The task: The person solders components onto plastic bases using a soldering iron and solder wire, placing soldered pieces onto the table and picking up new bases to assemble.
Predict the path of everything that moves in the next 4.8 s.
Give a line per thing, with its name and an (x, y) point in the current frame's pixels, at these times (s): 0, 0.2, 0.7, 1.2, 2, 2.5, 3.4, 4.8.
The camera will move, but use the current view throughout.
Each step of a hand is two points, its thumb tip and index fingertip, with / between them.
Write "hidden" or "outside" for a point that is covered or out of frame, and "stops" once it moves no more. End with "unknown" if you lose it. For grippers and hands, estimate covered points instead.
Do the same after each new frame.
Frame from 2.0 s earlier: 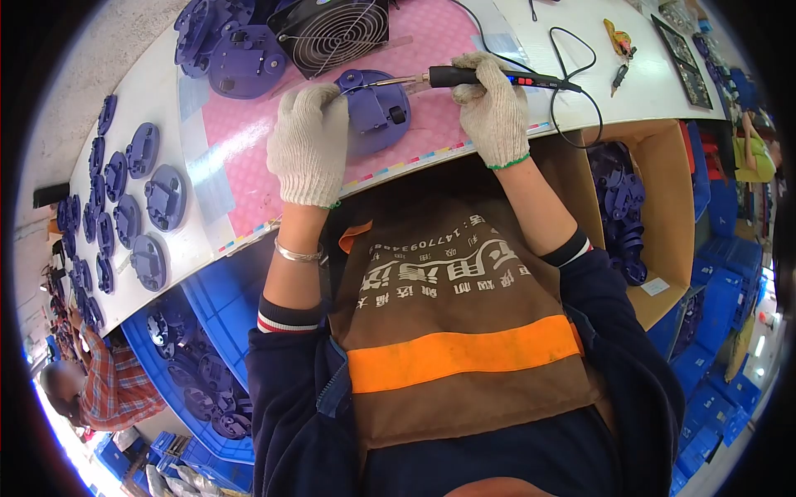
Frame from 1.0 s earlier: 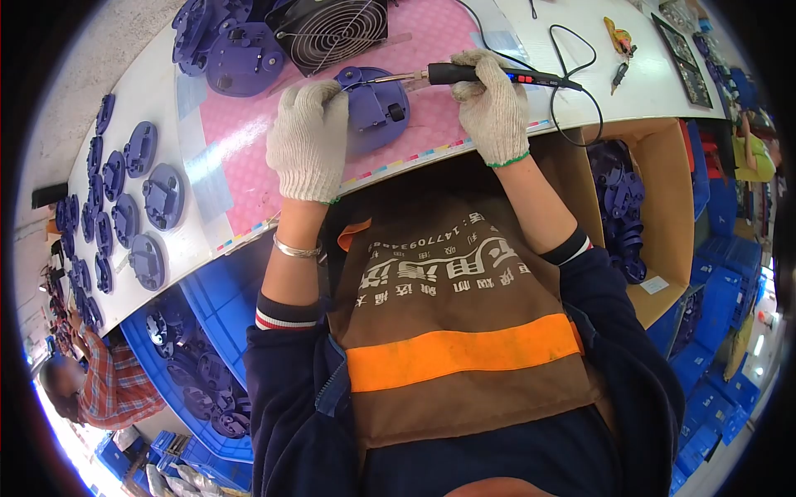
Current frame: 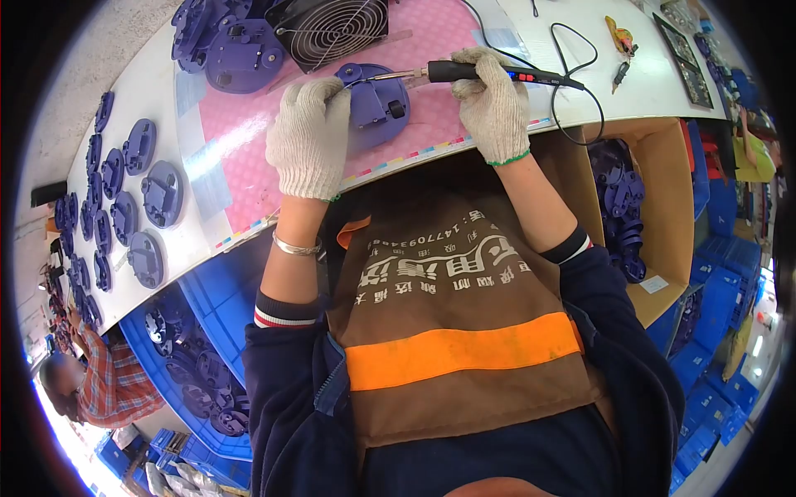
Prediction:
black soldering iron: (470, 72) (470, 72) (471, 73) (471, 73) (476, 74) (466, 83) (460, 89) (460, 88)
thin solder wire: (348, 84) (348, 85) (347, 84) (349, 83) (335, 88) (327, 126) (339, 131) (341, 128)
left hand: (343, 96)/(333, 85) (342, 97)/(333, 86) (341, 95)/(332, 85) (346, 96)/(335, 86) (325, 97)/(317, 91) (317, 141)/(316, 134) (327, 144)/(317, 132) (335, 139)/(325, 130)
right hand: (468, 72)/(466, 57) (472, 72)/(470, 57) (474, 72)/(471, 56) (484, 62)/(468, 57) (487, 64)/(473, 57) (481, 70)/(464, 62) (472, 73)/(455, 69) (472, 74)/(455, 69)

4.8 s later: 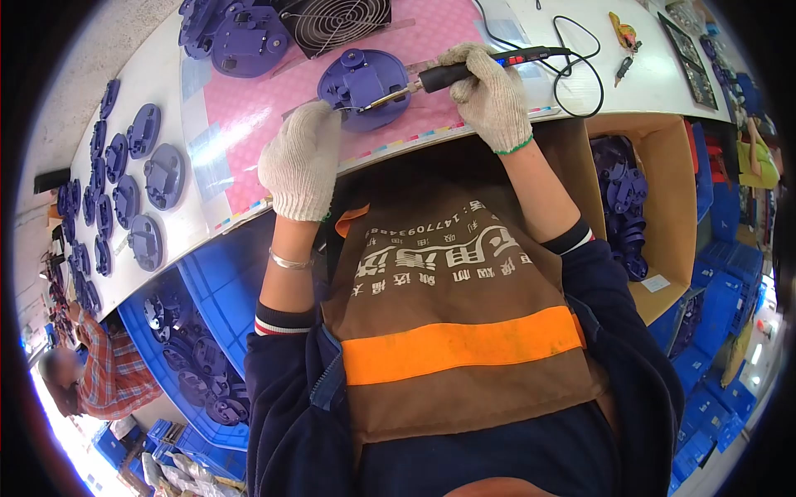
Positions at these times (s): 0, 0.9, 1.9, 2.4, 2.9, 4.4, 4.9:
right hand: (472, 58)/(456, 54) (471, 55)/(455, 50) (471, 54)/(455, 50) (470, 54)/(455, 49) (471, 55)/(457, 50) (463, 81)/(463, 56) (459, 78)/(460, 55)

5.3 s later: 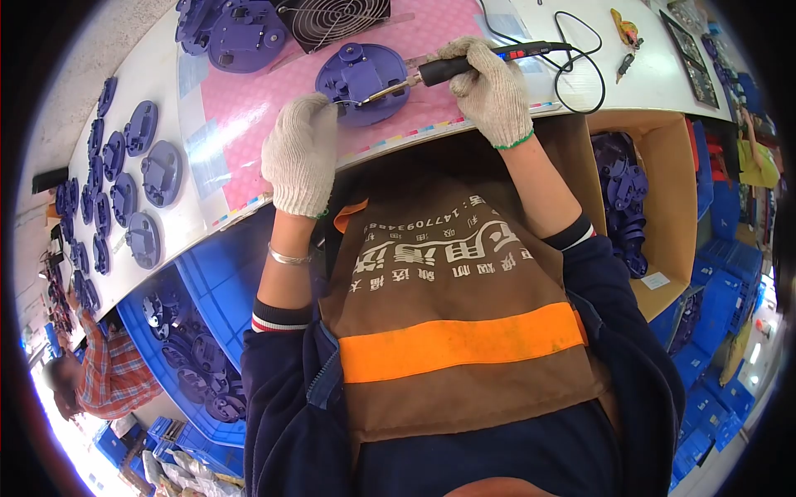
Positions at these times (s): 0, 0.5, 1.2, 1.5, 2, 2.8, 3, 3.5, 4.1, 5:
black soldering iron: (460, 66) (460, 66) (461, 67) (462, 67) (464, 67) (462, 67) (463, 66) (479, 65) (526, 62) (516, 61)
thin solder wire: (338, 102) (341, 102) (339, 101) (338, 101) (336, 108) (340, 102) (340, 101) (334, 117) (313, 153) (287, 207)
purple plastic base: (362, 84) (362, 84) (362, 84) (362, 84) (362, 84) (362, 84) (362, 84) (362, 84) (368, 81) (209, 130)
left hand: (327, 109)/(317, 101) (331, 109)/(322, 99) (327, 108)/(320, 100) (329, 108)/(319, 100) (333, 120)/(325, 109) (335, 111)/(325, 101) (330, 110)/(322, 101) (326, 120)/(325, 118) (378, 120)/(321, 53) (233, 147)/(168, 130)
right hand: (472, 52)/(457, 45) (471, 52)/(456, 45) (464, 63)/(455, 52) (465, 65)/(460, 53) (479, 52)/(462, 45) (474, 55)/(461, 46) (475, 54)/(462, 45) (482, 69)/(480, 46) (538, 56)/(526, 44) (551, 56)/(533, 44)

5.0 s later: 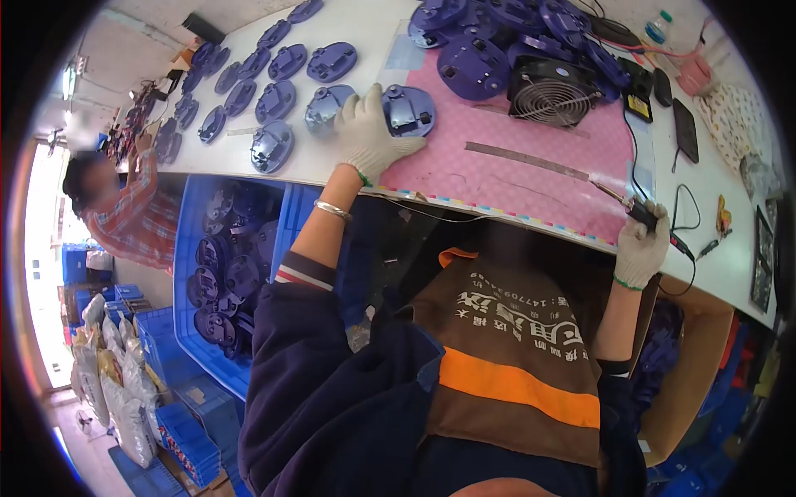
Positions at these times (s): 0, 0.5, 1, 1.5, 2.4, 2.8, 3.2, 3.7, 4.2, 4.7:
black soldering iron: (639, 212) (646, 218) (653, 224) (652, 223) (645, 215) (644, 215) (645, 217) (645, 215) (646, 221) (652, 224)
purple plastic base: (405, 113) (399, 115) (399, 115) (399, 115) (387, 111) (283, 118) (268, 125) stops
purple plastic base: (473, 67) (473, 67) (473, 67) (473, 67) (473, 67) (473, 67) (473, 67) (476, 132) (498, 151) (493, 153)
purple plastic base: (328, 109) (328, 109) (328, 109) (317, 92) (269, 89) stops
purple plastic base: (271, 145) (249, 143) (232, 116) (233, 104) stops
purple plastic base: (331, 62) (331, 62) (331, 62) (322, 46) (278, 51) (278, 51) (278, 51) hidden hidden hidden
purple plastic base: (275, 101) (273, 94) (243, 88) hidden hidden hidden hidden hidden hidden hidden
left hand: (417, 141)/(377, 86) (303, 119)/(289, 108) (271, 82)/(258, 77) (349, 81)/(350, 57) (388, 133)/(355, 79) (293, 133)/(257, 101) (442, 58)/(420, 39) (474, 174)/(457, 126) (498, 178)/(503, 131) outside
right hand: (663, 220)/(657, 205) (647, 214)/(657, 206) (668, 226)/(663, 216) (670, 226)/(664, 214) (664, 215)/(658, 205) (665, 217)/(660, 207) (650, 213)/(655, 206) (648, 209)/(650, 204) (652, 220)/(653, 211) (675, 232)/(667, 222)

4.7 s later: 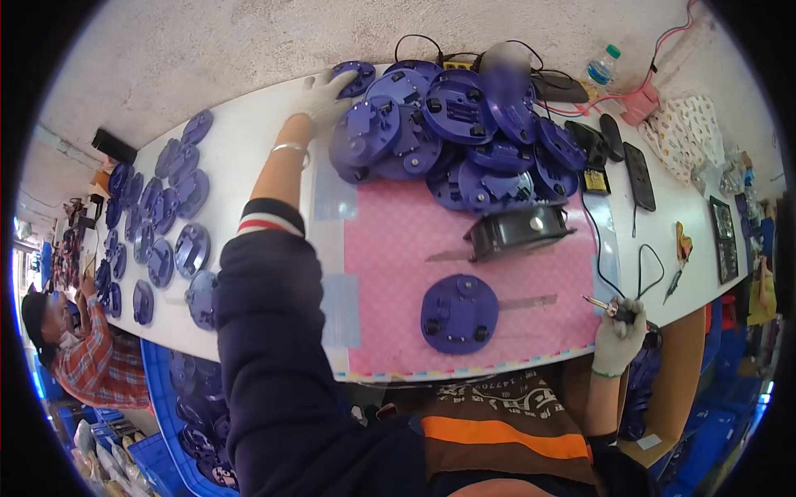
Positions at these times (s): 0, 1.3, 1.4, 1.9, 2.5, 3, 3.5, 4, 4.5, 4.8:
thin solder wire: (412, 380) (412, 380) (412, 380) (412, 380) (412, 380) (412, 380) hidden hidden hidden (469, 360)
purple plastic base: (459, 314) (459, 314) (459, 314) (459, 314) (459, 314) (473, 313) (500, 306) stops
purple plastic base: (352, 78) (285, 261) (286, 263) (275, 257) (379, 254) (394, 250) stops
left hand: (351, 100)/(347, 72) (297, 281)/(273, 237) (302, 274)/(280, 228) (297, 279)/(266, 235) (399, 288)/(349, 245) (469, 349)/(469, 303) (504, 341)/(496, 295) (470, 383)/(464, 340) (456, 379)/(454, 374) (477, 374)/(473, 368)
right hand: (644, 312)/(636, 306) (636, 307)/(631, 297) (637, 308)/(631, 298) (635, 308)/(630, 299) (618, 312)/(625, 296) (611, 307)/(621, 297) (611, 308)/(620, 298) (609, 308)/(620, 298) (637, 311)/(630, 304) (634, 311)/(631, 303)

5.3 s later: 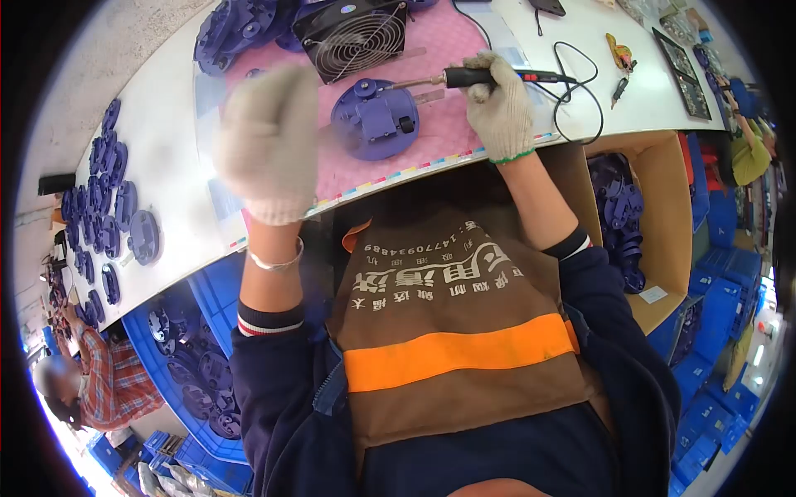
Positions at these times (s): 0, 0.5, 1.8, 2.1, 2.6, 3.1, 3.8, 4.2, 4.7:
thin solder wire: (358, 144) (352, 101) stops
left hand: (302, 79)/(295, 74) (345, 116)/(339, 113) (349, 115)/(342, 112) (351, 116)/(347, 112) (353, 117)/(349, 111) (356, 116)/(350, 112) (360, 116)/(351, 110) (351, 115)/(346, 110) (352, 112)/(349, 105)
right hand: (491, 66)/(478, 58) (485, 70)/(471, 64) (477, 82)/(472, 66) (483, 70)/(472, 63) (484, 71)/(472, 63) (485, 72)/(474, 63) (484, 72)/(474, 65) (470, 88)/(472, 67) (486, 73)/(475, 64)

